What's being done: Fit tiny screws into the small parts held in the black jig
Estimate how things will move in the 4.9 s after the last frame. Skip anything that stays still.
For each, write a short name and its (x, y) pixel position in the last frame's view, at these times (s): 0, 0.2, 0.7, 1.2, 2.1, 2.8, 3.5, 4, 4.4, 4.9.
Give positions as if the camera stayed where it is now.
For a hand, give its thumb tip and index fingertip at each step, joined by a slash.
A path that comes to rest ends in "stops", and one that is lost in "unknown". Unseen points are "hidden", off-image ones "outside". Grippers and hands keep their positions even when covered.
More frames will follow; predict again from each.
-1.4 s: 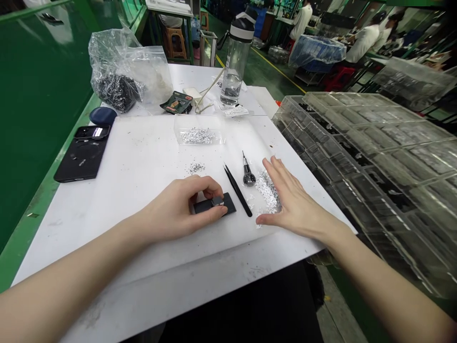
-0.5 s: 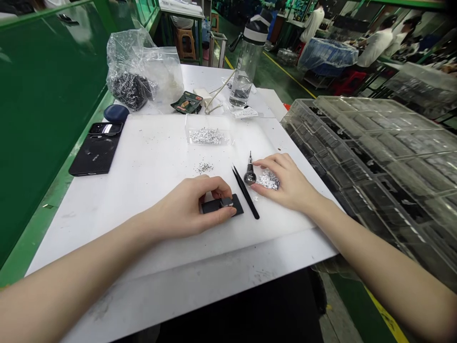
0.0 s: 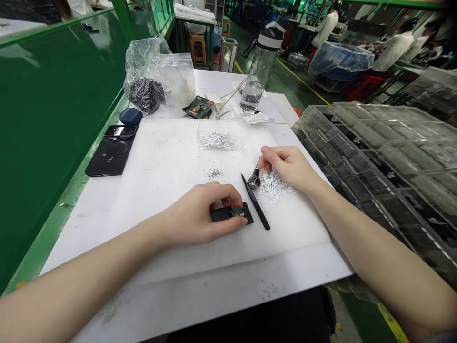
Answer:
small white part: hidden hidden hidden hidden hidden (247, 191) (239, 209) (244, 215) stops
left hand: (244, 221)/(240, 212) (244, 219)/(240, 211) (241, 218)/(241, 211) (241, 218)/(241, 209) (241, 218)/(241, 209) (241, 211)/(245, 202) (245, 218)/(246, 215) (246, 220)/(255, 214) (246, 220)/(252, 222) (249, 221)/(257, 216)
right hand: (262, 151)/(262, 166) (281, 134)/(271, 159) (294, 153)/(289, 156) (307, 191)/(306, 190) (288, 169)/(286, 168) (255, 195)/(248, 190) (247, 206)/(246, 201) (248, 186)/(244, 181) (247, 196)/(242, 189) (261, 186)/(251, 187)

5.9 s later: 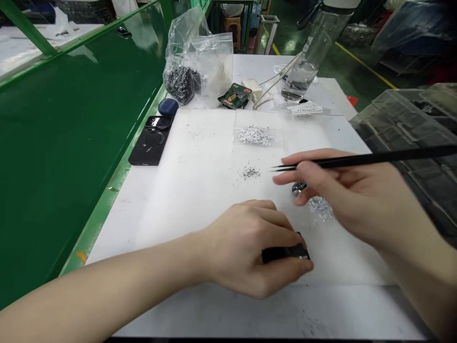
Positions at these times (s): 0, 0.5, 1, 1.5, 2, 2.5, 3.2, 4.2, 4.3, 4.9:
black tweezers: (368, 159) (318, 185) (316, 184) (302, 187) (298, 187) (297, 187) (295, 187) (304, 187) stops
left hand: (315, 269)/(307, 260) (309, 260)/(305, 252) (298, 258)/(307, 257) (298, 258)/(296, 260) (300, 261)/(293, 262) (303, 264)/(292, 266) (306, 266)/(300, 265) (302, 260)/(299, 260) (302, 261)/(298, 261) (309, 246)/(308, 255)
right hand: (296, 168)/(285, 168) (273, 185)/(266, 176) (267, 182)/(261, 174) (263, 186)/(257, 177) (261, 186)/(256, 179) (259, 185)/(253, 180) (264, 183)/(256, 180) stops

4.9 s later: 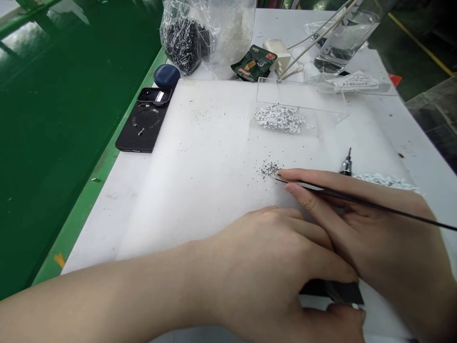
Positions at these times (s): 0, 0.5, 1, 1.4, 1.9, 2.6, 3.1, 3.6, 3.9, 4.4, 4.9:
black jig: (331, 291) (329, 289) (332, 291) (332, 291) (333, 289) (332, 290) (333, 290) (334, 290) (330, 289) (322, 262) (313, 251)
black tweezers: (369, 203) (370, 208) (367, 201) (366, 201) (366, 205) (365, 202) (362, 204) (362, 206) (375, 198) outside hidden
small white part: (356, 307) (356, 305) (357, 307) (358, 307) (358, 306) (358, 308) (358, 307) (359, 307) (356, 304) (346, 269) (338, 253)
left hand: (372, 297)/(368, 309) (355, 315)/(340, 310) (358, 320)/(338, 309) (358, 318)/(343, 308) (354, 322)/(346, 317) (381, 316)/(388, 334) (349, 313)/(348, 304) (355, 319)/(349, 311) (355, 320)/(351, 313) (348, 283)/(361, 271) (341, 265)/(328, 273)
right hand: (295, 190)/(285, 179) (295, 194)/(283, 183) (296, 188)/(285, 180) (299, 191)/(287, 183) (297, 194)/(286, 186) (308, 191)/(288, 185) (304, 196)/(287, 184) (305, 192)/(284, 185) (304, 188)/(291, 181) (386, 194)/(374, 194) (394, 264)/(418, 279)

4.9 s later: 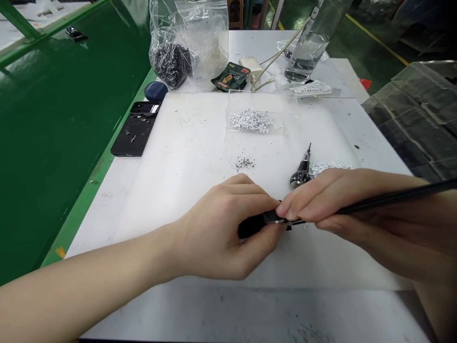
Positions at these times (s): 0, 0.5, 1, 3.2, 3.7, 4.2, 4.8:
black tweezers: (378, 201) (370, 209) (362, 213) hidden (346, 222) (348, 225) (353, 202)
left hand: (281, 228)/(275, 238) (286, 228)/(278, 234) (281, 228)/(286, 234) (282, 231)/(288, 234) (280, 231)/(278, 238) (282, 232)/(266, 242) (285, 230)/(263, 245)

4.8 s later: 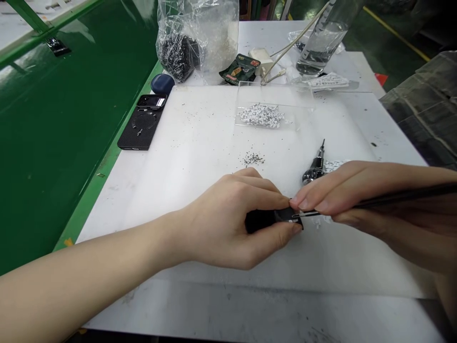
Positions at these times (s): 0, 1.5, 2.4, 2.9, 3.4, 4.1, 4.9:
black jig: (273, 218) (274, 219) (278, 224) (290, 249) (291, 249) (290, 249) (279, 217)
black tweezers: (382, 200) (382, 201) (401, 170) (345, 183) (333, 190) (342, 187) (369, 190)
small white part: (295, 217) (294, 221) (298, 227) (313, 257) (313, 257) (313, 257) (297, 217)
left hand: (300, 229)/(275, 243) (303, 232)/(285, 240) (308, 242)/(311, 232) (324, 273)/(319, 254) (323, 270)/(315, 254) (323, 269)/(310, 262) (305, 230)/(308, 219)
right hand: (327, 219)/(324, 214) (323, 220)/(320, 215) (340, 182)/(346, 181) (282, 180)/(272, 170) (278, 182)/(266, 173) (279, 182)/(267, 173) unknown

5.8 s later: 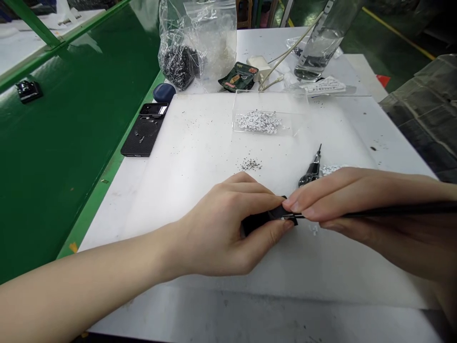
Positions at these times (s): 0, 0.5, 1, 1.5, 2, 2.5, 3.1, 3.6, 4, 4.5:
black tweezers: (376, 212) (385, 208) (390, 185) (387, 174) (387, 181) (385, 181) (392, 175) (383, 180) stops
left hand: (293, 225)/(282, 236) (293, 227)/(282, 236) (294, 227)/(284, 231) (289, 226)/(303, 216) (290, 226)/(301, 215) (291, 226)/(305, 220) (289, 226)/(301, 223) (292, 228)/(307, 221) (292, 227)/(307, 218) (291, 227)/(303, 216)
right hand: (318, 216)/(312, 224) (313, 220)/(309, 220) (315, 211)/(311, 210) (328, 219)/(310, 211) (329, 222)/(311, 217) (331, 220)/(313, 217) (332, 218)/(317, 211) (331, 220)/(314, 215) (331, 219)/(315, 214) (331, 216)/(313, 215)

